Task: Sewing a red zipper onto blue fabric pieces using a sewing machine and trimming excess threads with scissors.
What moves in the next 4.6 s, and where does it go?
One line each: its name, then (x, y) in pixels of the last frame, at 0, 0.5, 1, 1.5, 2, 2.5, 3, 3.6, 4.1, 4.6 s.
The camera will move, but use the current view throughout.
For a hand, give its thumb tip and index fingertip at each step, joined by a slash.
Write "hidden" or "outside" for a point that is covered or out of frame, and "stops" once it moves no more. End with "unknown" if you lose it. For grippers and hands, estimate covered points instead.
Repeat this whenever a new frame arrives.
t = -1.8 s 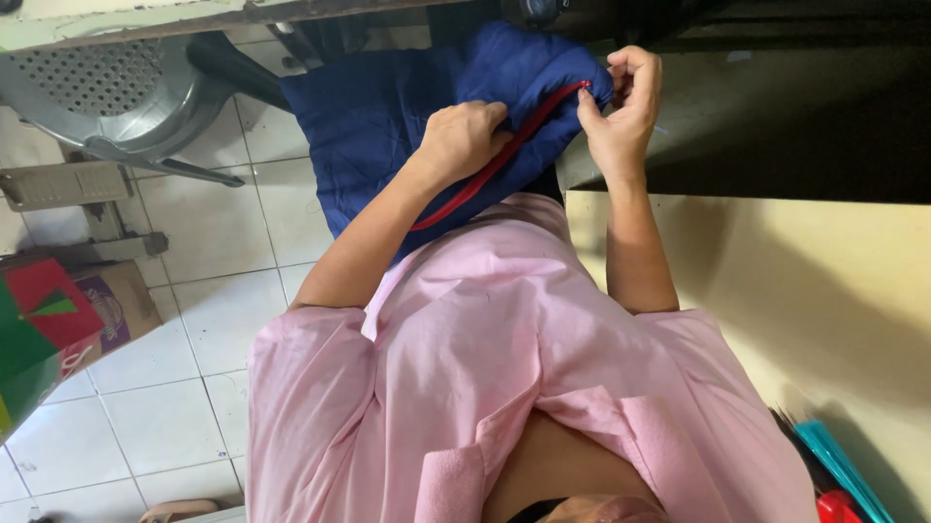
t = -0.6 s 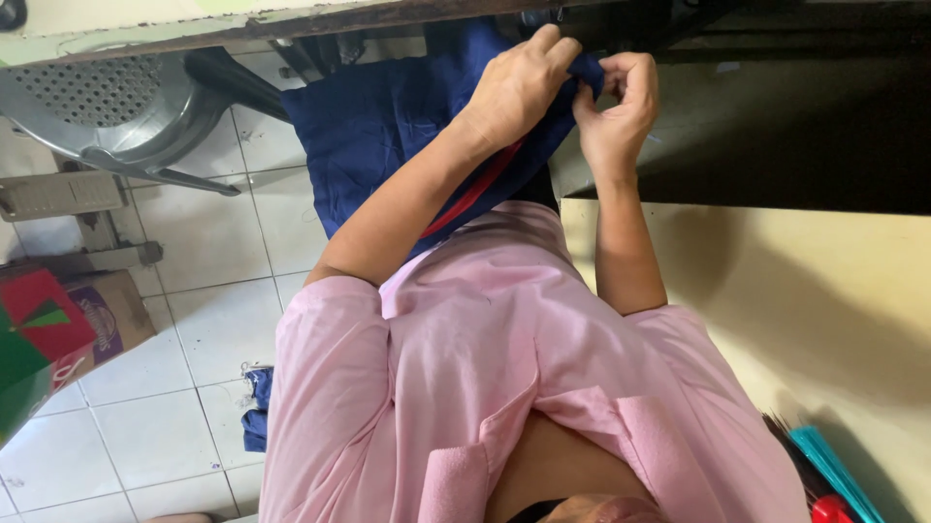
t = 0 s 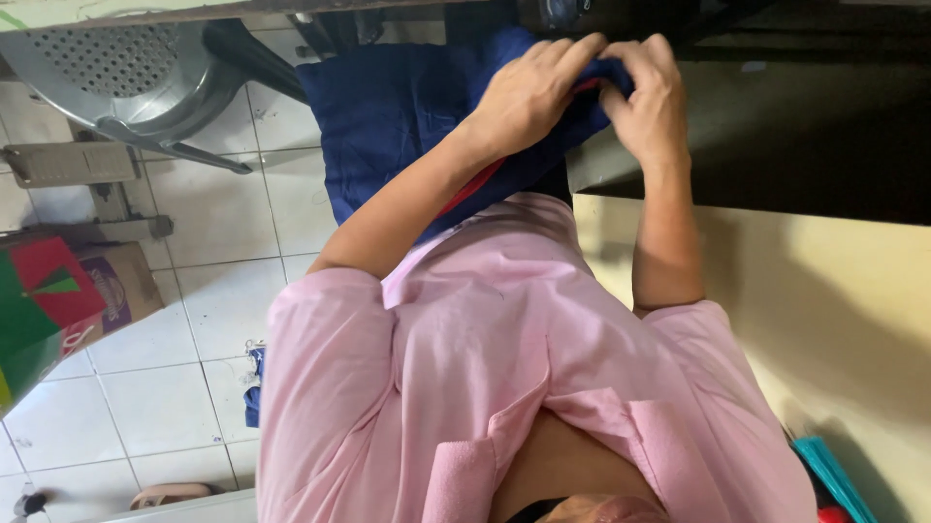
blue fabric cover with red zipper: (444, 116) (469, 115) (456, 125) (493, 99) (447, 131) (443, 113) (447, 124) (433, 133) (443, 133) (446, 130)
left hand: (584, 84)/(598, 39) (378, 155)/(360, 149) (382, 231)/(359, 221) (286, 114)/(257, 100) (333, 167)/(335, 145) (343, 166)/(321, 157) (352, 184)/(345, 148) (386, 190)/(386, 193) (358, 193)/(370, 195) (349, 194)/(356, 170)
right hand: (611, 88)/(604, 56) (655, 57)/(653, 43) (645, 72)/(651, 64) (722, 100)/(746, 89) (562, 170)/(561, 128) (432, 172)/(405, 147) (433, 167)/(406, 163) (446, 157)/(442, 172) (518, 194)/(504, 192) (521, 196)/(522, 169)

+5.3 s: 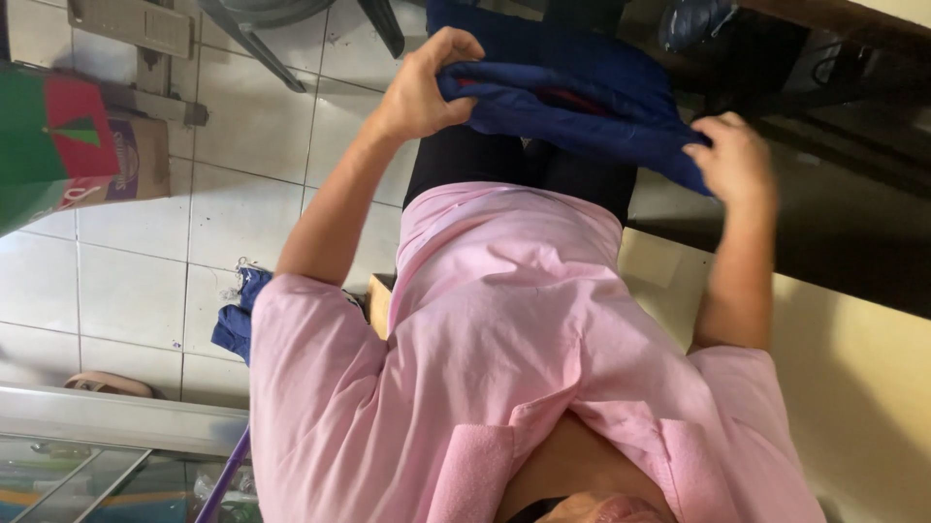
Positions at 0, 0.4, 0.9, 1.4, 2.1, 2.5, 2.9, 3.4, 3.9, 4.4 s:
blue fabric cover with red zipper: (567, 94) (600, 95) (579, 88) (589, 91) (566, 78) (548, 90) (556, 115) (563, 90) (562, 92) (554, 88)
left hand: (464, 101)/(477, 57) (478, 102)/(478, 55) (477, 109)/(468, 68) (462, 107)/(470, 69) (452, 56)/(458, 43) (437, 123)/(448, 89) (464, 157)/(479, 112) (571, 129)/(564, 125) (555, 143)/(568, 117) (557, 131)/(559, 122)
right hand: (687, 146)/(692, 124) (498, 116)/(523, 51) (486, 116)/(494, 80) (496, 112)/(498, 82) (576, 132)/(574, 81) (622, 153)/(624, 126) (650, 179)/(678, 148) (659, 148)/(694, 127) (676, 146)/(692, 122) (664, 161)/(690, 142)

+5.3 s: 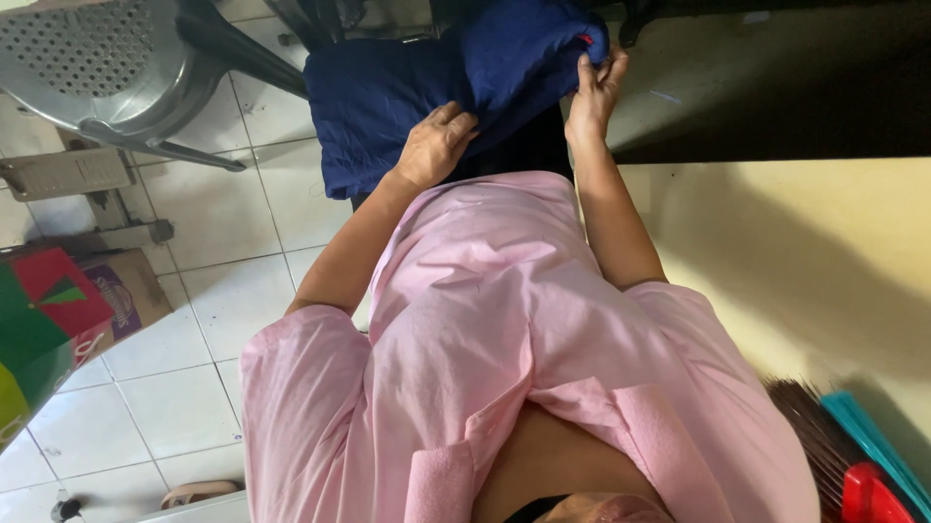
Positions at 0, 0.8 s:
left hand: (475, 131)/(475, 120) (451, 147)/(466, 138)
right hand: (587, 53)/(604, 40) (588, 85)/(607, 81)

